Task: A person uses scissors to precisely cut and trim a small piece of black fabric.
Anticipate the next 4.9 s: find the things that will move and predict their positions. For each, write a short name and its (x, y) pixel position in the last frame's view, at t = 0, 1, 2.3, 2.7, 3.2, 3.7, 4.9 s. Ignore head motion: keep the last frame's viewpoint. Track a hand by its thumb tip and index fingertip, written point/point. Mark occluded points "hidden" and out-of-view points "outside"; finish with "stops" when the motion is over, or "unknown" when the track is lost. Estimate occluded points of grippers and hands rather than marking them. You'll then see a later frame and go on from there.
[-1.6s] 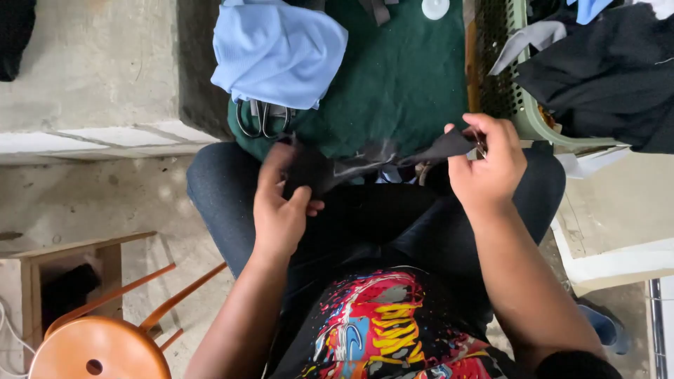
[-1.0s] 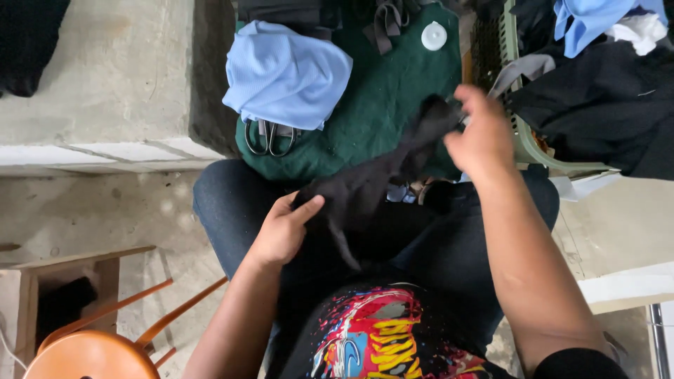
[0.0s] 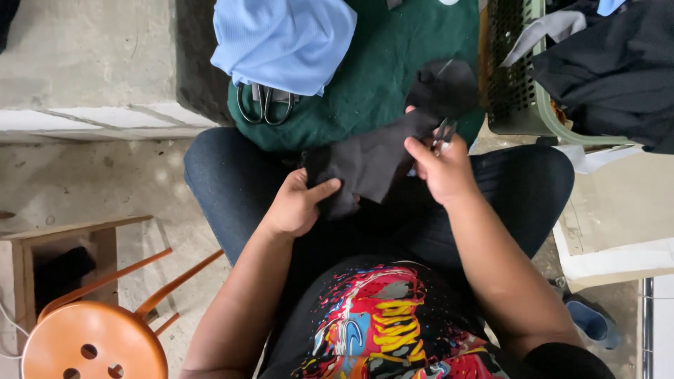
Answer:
black fabric piece: (363, 165) (380, 161) (351, 161) (353, 167) (368, 160) (367, 159) (362, 157)
small thread snips: (442, 135) (448, 128) (385, 196) (380, 193) (401, 174) (409, 164) (383, 160)
left hand: (342, 183)/(344, 175) (341, 188)/(321, 140) (341, 164)/(334, 145) (353, 179)/(348, 159) (360, 184)/(360, 168) (343, 173)/(330, 140) (347, 165)/(349, 175)
right hand: (400, 137)/(415, 143) (410, 133)/(428, 114) (362, 217)/(372, 204) (372, 175)/(373, 190) (379, 171)/(384, 158) (381, 167)/(390, 151) (360, 159)/(362, 155)

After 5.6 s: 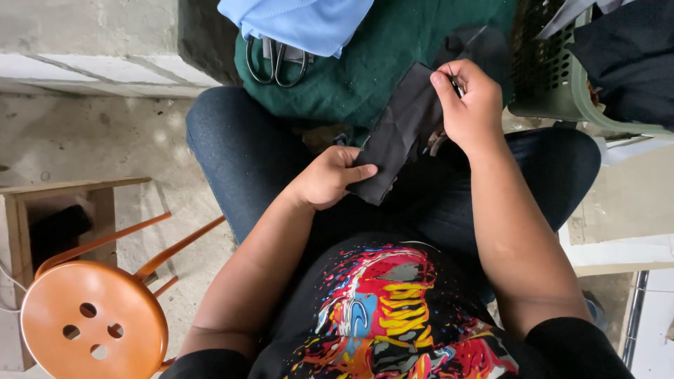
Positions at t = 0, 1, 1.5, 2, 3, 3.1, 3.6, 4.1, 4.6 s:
black fabric piece: (398, 134) (403, 128) (391, 142) (383, 147) (376, 137) (365, 138) (368, 147) (371, 155) (365, 150)
small thread snips: (457, 86) (446, 103) (421, 118) (405, 119) (417, 49) (418, 43) stops
large black-handled scissors: (276, 60) (276, 60) (276, 60) (276, 60) (276, 60) (276, 60) (273, 63) (324, 94) (433, 179)
left hand: (377, 171)/(384, 174) (376, 148)/(375, 146) (380, 151)/(376, 118) (376, 149)/(372, 123) (378, 162)/(385, 155) (376, 161)/(382, 152) (377, 160)/(377, 152) (380, 165)/(384, 159) (365, 149)/(368, 133)
right hand: (439, 76)/(437, 80) (421, 89)/(422, 90) (397, 112)/(395, 110) (381, 114)/(380, 115) (388, 41)/outside (340, 38)/(335, 26) (272, 65)/(277, 58) (318, 105)/(312, 94) (408, 233)/(410, 172)

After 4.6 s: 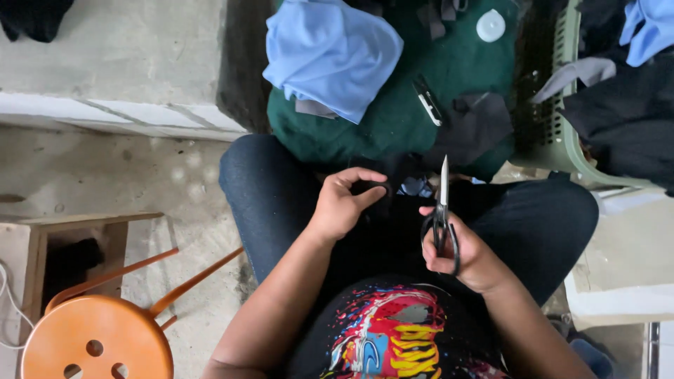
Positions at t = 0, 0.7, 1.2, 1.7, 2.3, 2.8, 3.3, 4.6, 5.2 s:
black fabric piece: (381, 189) (398, 182) (404, 174) (405, 174) (407, 175) (407, 176) (400, 174) (375, 162) (376, 162)
large black-handled scissors: (442, 216) (450, 182) (476, 162) (478, 163) (483, 164) (481, 162) (469, 151) (419, 230) (415, 228)
left hand: (382, 188)/(384, 174) (398, 204)/(399, 183) (396, 203)/(396, 180) (387, 187)/(397, 178) (380, 191)/(391, 179) (381, 192)/(394, 179) (391, 193)/(387, 168) stops
right hand: (424, 267)/(422, 209) (420, 187)/(425, 168) (431, 177)/(457, 149) (433, 178)/(461, 155) (435, 180)/(460, 156) (433, 181)/(458, 156) (432, 167)/(453, 142) (415, 246)/(400, 231) (406, 241)/(395, 226)

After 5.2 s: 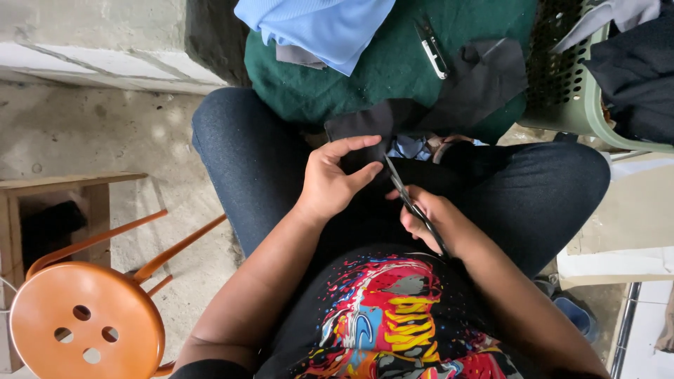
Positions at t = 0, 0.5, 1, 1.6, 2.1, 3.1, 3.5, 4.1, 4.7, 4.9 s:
black fabric piece: (369, 131) (363, 145) (365, 138) (361, 137) (358, 138) (358, 138) (358, 137) (356, 131) stops
large black-handled scissors: (411, 203) (422, 210) (401, 198) (398, 194) stops
left hand: (379, 167)/(375, 138) (371, 167)/(366, 132) (380, 167)/(374, 131) (378, 165)/(360, 114) (376, 165)/(356, 111) (375, 164)/(355, 111) (374, 164)/(354, 111) (364, 149)/(358, 131) (366, 154)/(358, 129) (366, 155)/(358, 129)
right hand: (399, 219)/(389, 201) (429, 223)/(395, 215) (386, 211)/(383, 196) (381, 205)/(383, 192) (382, 206)/(384, 194) stops

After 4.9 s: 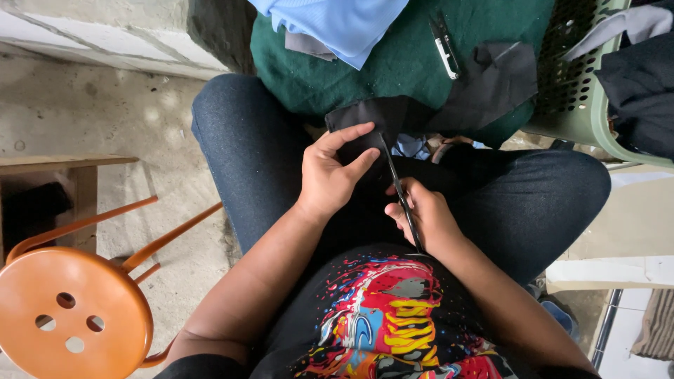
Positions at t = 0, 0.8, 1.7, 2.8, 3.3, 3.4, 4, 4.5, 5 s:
black fabric piece: (365, 126) (366, 127) (365, 127) (366, 136) (364, 137) (364, 137) (364, 137) (365, 136) (367, 142)
left hand: (374, 152)/(368, 125) (375, 155)/(369, 128) (375, 155)/(368, 126) (379, 162)/(374, 130) (378, 161)/(372, 130) (378, 161)/(372, 129) (378, 161)/(371, 129) (378, 160)/(372, 129) (383, 164)/(378, 132)
right hand: (384, 204)/(390, 196) (384, 202)/(390, 196) (384, 209)/(391, 197) (376, 194)/(390, 189) (375, 195)/(388, 189) (375, 195)/(385, 188) (376, 194)/(387, 190) (375, 193)/(387, 186) (378, 190)/(389, 182)

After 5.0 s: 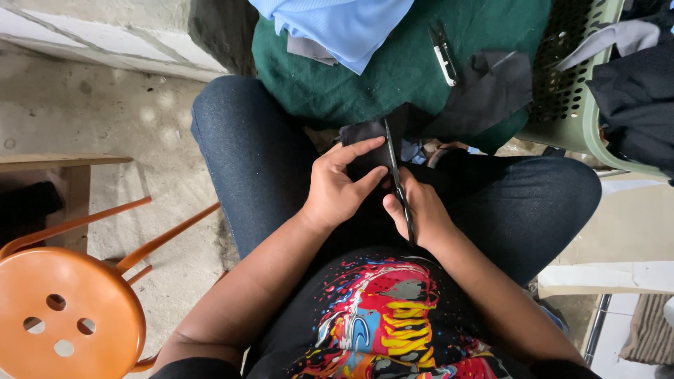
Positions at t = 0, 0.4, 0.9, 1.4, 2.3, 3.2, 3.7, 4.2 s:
black fabric piece: (368, 145) (367, 145) (365, 145) (365, 145) (347, 141) (355, 161) (344, 152) (388, 191)
large black-handled scissors: (399, 184) (398, 183) (396, 181) (396, 181) (405, 178) (422, 181) (405, 186) (457, 171)
left hand: (383, 168)/(379, 136) (382, 167)/(378, 135) (381, 168)/(376, 137) (381, 166)/(377, 136) (358, 154)/(359, 128) (343, 138)/(345, 101) (347, 149)/(340, 106) (384, 216)/(412, 194)
right hand: (378, 193)/(388, 185) (376, 194)/(391, 186) (377, 189)/(388, 185) (376, 190)/(390, 186) (393, 185)/(387, 183) (380, 212)/(393, 176) (369, 218)/(378, 183) (419, 186)/(428, 153)

